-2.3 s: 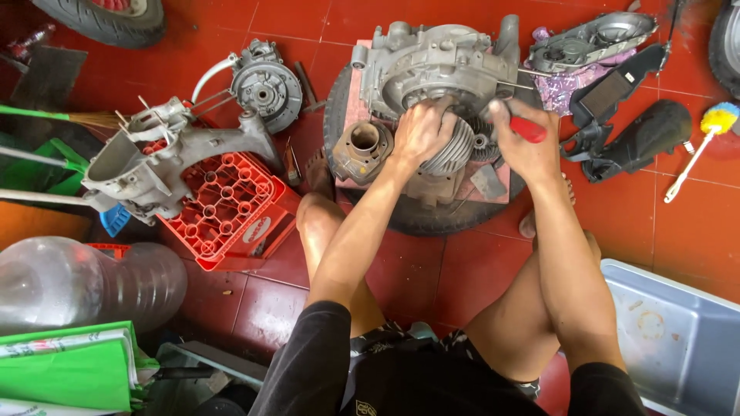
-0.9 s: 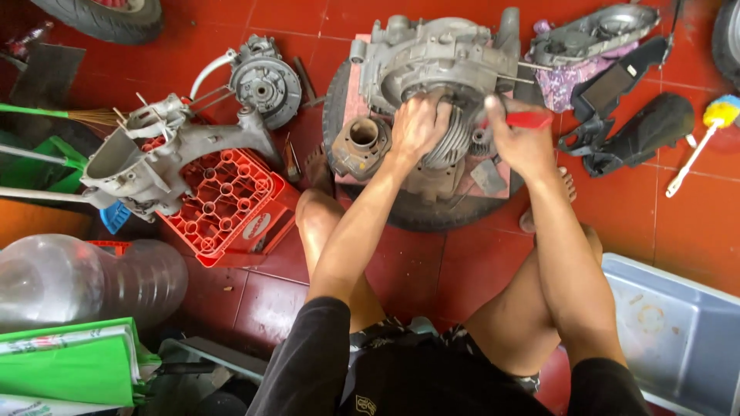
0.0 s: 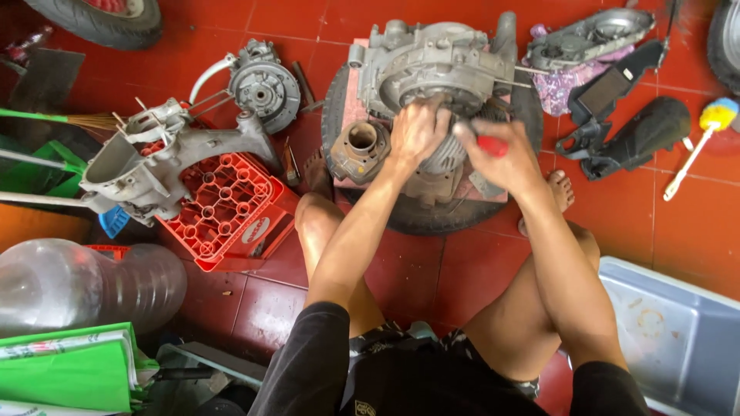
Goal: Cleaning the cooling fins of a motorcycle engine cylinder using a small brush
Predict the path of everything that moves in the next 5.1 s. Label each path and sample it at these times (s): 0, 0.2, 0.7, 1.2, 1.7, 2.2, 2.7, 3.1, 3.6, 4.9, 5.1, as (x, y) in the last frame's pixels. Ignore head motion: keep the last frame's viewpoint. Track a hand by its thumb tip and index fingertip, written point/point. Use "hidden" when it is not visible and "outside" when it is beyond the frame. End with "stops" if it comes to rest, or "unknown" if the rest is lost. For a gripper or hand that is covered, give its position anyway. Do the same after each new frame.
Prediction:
red-handled brush: (486, 142) (492, 139) (472, 156) (480, 154) (465, 168) (478, 154) (492, 147) (485, 152) (526, 122) (504, 139) (517, 127)
left hand: (444, 110)/(446, 107) (444, 109)/(443, 106) (435, 97)/(430, 100) (434, 100)/(430, 100) (431, 100)/(426, 102) (425, 96)/(417, 112) (424, 91)/(428, 111) (440, 98)/(437, 109) (451, 107)/(450, 112) (445, 116)/(444, 123) (444, 115)/(445, 123)
right hand: (464, 126)/(476, 152) (464, 131)/(479, 152) (454, 145)/(466, 169) (457, 142)/(466, 162) (445, 163)/(447, 165) (456, 144)/(460, 156) (463, 135)/(469, 159) (471, 146)/(476, 161) (495, 117)/(488, 138) (480, 132)/(488, 151) (487, 116)/(493, 143)

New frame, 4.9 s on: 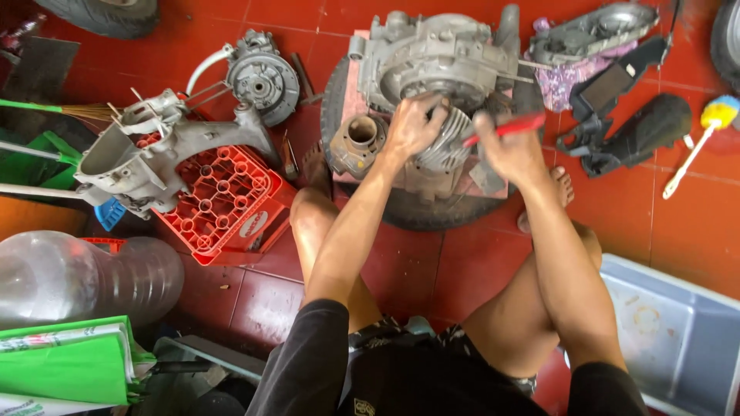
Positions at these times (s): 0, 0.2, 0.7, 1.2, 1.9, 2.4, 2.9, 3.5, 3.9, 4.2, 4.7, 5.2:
red-handled brush: (504, 131) (517, 118) (518, 120) (515, 119) (504, 135) (513, 126) (506, 127) (510, 126) (505, 125) (503, 127) stops
right hand: (480, 123)/(487, 143) (487, 107)/(493, 134) (485, 114)/(494, 140) (486, 119)/(491, 135) (476, 124)/(478, 138) (484, 111)/(486, 128) (473, 118)/(480, 132) (480, 111)/(485, 129) (477, 112)/(484, 128) (472, 121)/(488, 145) (479, 115)/(488, 139) (480, 117)/(484, 135)

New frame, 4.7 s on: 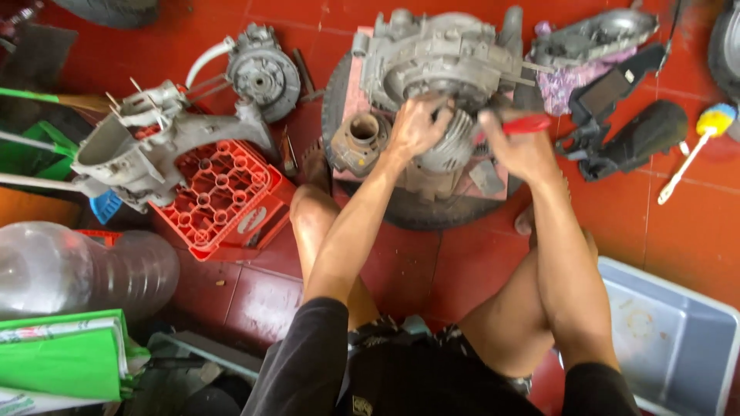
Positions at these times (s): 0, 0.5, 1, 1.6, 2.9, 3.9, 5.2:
red-handled brush: (512, 127) (512, 131) (536, 124) (518, 124) (512, 128) (521, 119) (519, 113)
right hand: (485, 115)/(493, 139) (486, 117)/(489, 135) (504, 106)/(505, 135) (488, 108)/(486, 135) (485, 114)/(487, 134) (478, 119)/(480, 128) (474, 112)/(487, 130)

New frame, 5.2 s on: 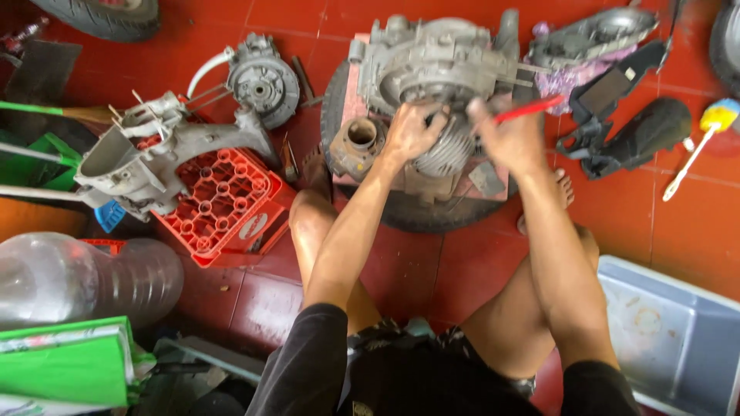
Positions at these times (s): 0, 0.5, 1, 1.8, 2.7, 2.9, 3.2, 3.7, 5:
red-handled brush: (515, 114) (504, 125) (502, 129) (500, 121) (515, 114) (517, 107) (512, 108) (510, 113) (507, 113)
left hand: (446, 108)/(440, 122) (445, 108)/(441, 120) (445, 107)/(441, 119) (438, 109)/(443, 108) (442, 103)/(438, 115) (440, 107)/(441, 112) (440, 108)/(444, 105) (442, 106)/(445, 104) (438, 101)/(439, 109)
right hand: (469, 114)/(483, 132) (462, 120)/(478, 125) (466, 119)/(480, 128) (466, 107)/(485, 122) (470, 110)/(483, 118) (470, 108)/(481, 116) (473, 102)/(486, 112) (477, 102)/(489, 114) (468, 107)/(487, 127)

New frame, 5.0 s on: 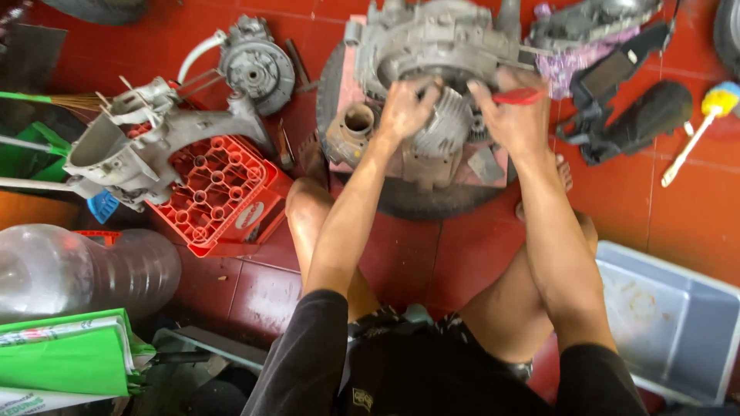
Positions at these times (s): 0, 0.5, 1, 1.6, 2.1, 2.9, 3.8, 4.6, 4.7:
left hand: (437, 86)/(438, 95) (433, 88)/(436, 78) (434, 87)/(436, 77) (435, 90)/(441, 82) (438, 91)/(444, 87) (443, 96)/(444, 87) (439, 82)/(437, 108) (437, 95)/(442, 85) (438, 95)/(440, 90)
right hand: (468, 92)/(487, 112) (468, 90)/(488, 84) (469, 95)/(485, 93) (464, 84)/(491, 88) (464, 84)/(490, 87) (465, 86)/(486, 89) (463, 93)/(481, 101) (463, 81)/(491, 88) (462, 86)/(487, 102)

